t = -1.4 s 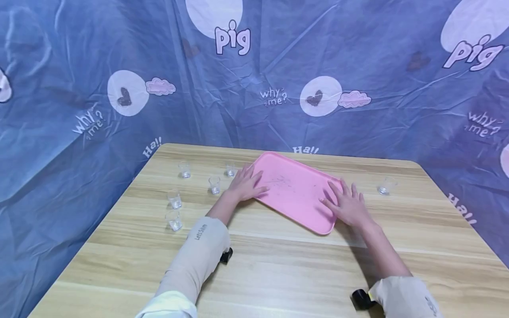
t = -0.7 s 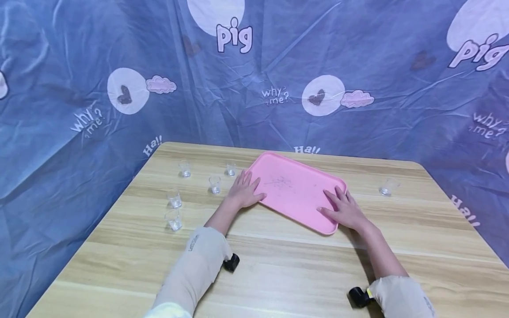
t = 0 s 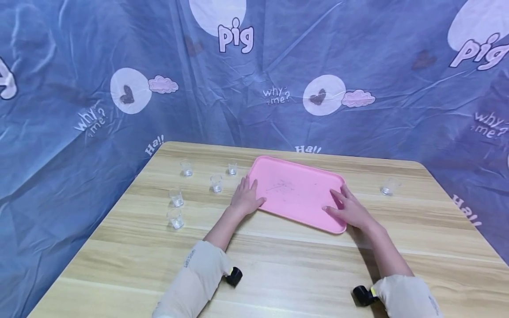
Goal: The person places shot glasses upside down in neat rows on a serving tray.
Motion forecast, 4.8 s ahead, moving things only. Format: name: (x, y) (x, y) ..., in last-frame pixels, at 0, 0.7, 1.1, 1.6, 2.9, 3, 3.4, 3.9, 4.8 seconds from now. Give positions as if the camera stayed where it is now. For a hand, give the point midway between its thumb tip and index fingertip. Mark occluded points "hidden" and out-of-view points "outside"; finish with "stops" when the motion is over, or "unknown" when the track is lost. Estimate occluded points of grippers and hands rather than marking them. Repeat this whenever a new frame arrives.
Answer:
clear shot glass: (390, 186) (390, 186) (390, 186) (390, 186) (390, 186) (390, 186) (390, 184) (389, 186) (375, 184)
left hand: (265, 190) (263, 191) (263, 197) (251, 185) (256, 189) stops
right hand: (335, 200) (334, 201) (332, 198) (334, 198) (403, 183) (405, 184) (403, 184) (397, 188) (383, 186)

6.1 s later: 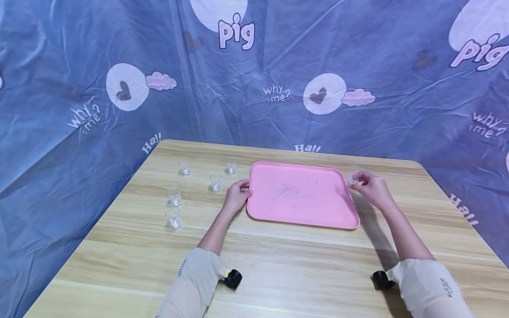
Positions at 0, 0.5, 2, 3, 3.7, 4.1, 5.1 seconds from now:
clear shot glass: (353, 179) (348, 181) (343, 183) stops
left hand: (255, 187) (256, 187) (255, 187) (255, 187) (256, 188) (256, 187) (264, 176)
right hand: (359, 183) (358, 187) (350, 178) (348, 178) (361, 195) (359, 198) (360, 199)

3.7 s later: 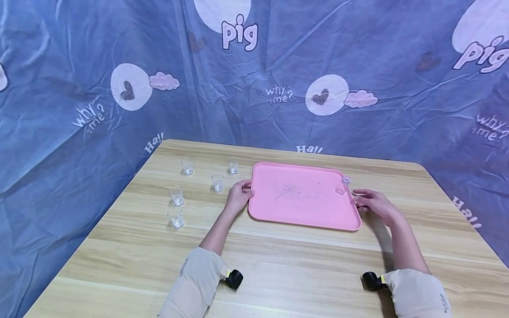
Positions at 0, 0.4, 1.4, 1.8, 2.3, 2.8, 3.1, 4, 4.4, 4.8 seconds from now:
left hand: (257, 188) (257, 188) (266, 176) (213, 185) (177, 207) (178, 214) (180, 222) (182, 226) (182, 225) (189, 223)

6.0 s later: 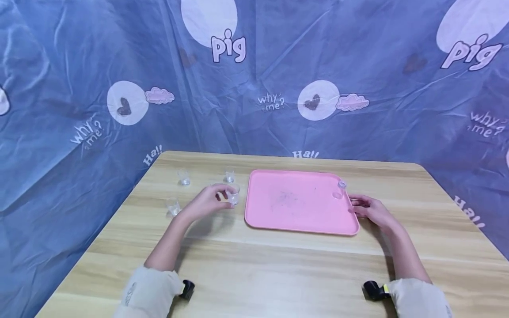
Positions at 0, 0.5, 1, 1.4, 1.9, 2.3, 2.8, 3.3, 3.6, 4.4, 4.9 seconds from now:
clear shot glass: (232, 193) (266, 180) (289, 178) (301, 177) (314, 179) (316, 180) (319, 183) (317, 184) (318, 185) (327, 187) (328, 186)
left hand: (239, 201) (272, 186) (294, 184) (306, 184) (318, 187) (318, 187) (320, 187) (321, 178) (326, 177) (337, 183) (339, 182)

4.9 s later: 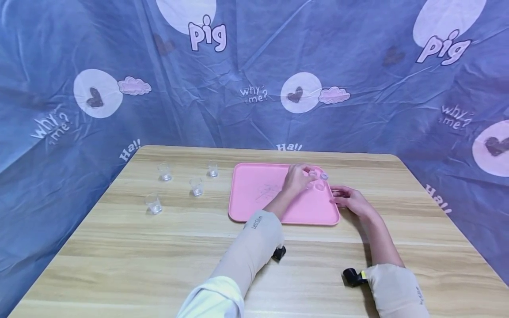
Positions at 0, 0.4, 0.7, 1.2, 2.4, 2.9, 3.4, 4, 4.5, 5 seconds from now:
left hand: (321, 175) (321, 173) (317, 166) (283, 155) (202, 166) (200, 180) (202, 190) (201, 193) stops

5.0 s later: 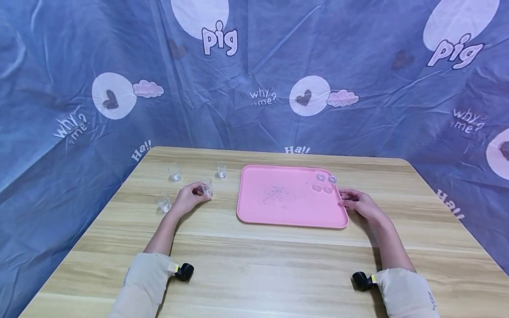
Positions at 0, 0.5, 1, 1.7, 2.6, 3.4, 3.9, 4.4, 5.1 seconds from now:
clear shot glass: (207, 187) (214, 187) (232, 180) (267, 169) (295, 172) (299, 173) (298, 179) (305, 180) (308, 180)
left hand: (211, 195) (219, 191) (236, 184) (271, 174) (300, 178) (300, 177) (305, 172) (316, 175) (320, 177)

